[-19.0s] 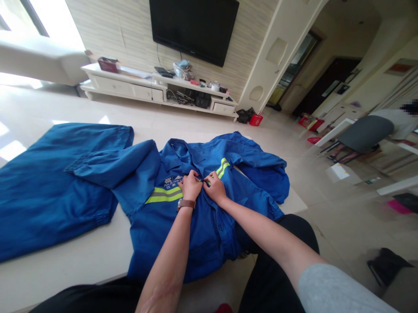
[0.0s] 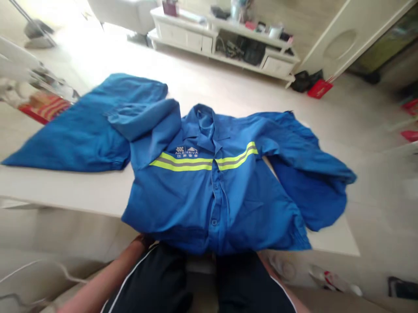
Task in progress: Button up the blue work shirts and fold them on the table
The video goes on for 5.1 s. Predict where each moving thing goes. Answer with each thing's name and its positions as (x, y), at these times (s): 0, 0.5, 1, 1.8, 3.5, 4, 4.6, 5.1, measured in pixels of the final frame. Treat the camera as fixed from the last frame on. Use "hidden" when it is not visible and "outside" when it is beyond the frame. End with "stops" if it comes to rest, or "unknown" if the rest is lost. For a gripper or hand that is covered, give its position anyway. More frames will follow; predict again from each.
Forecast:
blue work shirt with yellow reflective stripes: (212, 183) (213, 205) (211, 201) (203, 192) (201, 193) (206, 196) (213, 191) (212, 194)
folded dark blue garment: (313, 193) (313, 193) (313, 193) (313, 193) (316, 219) (332, 247) (344, 239) (398, 311)

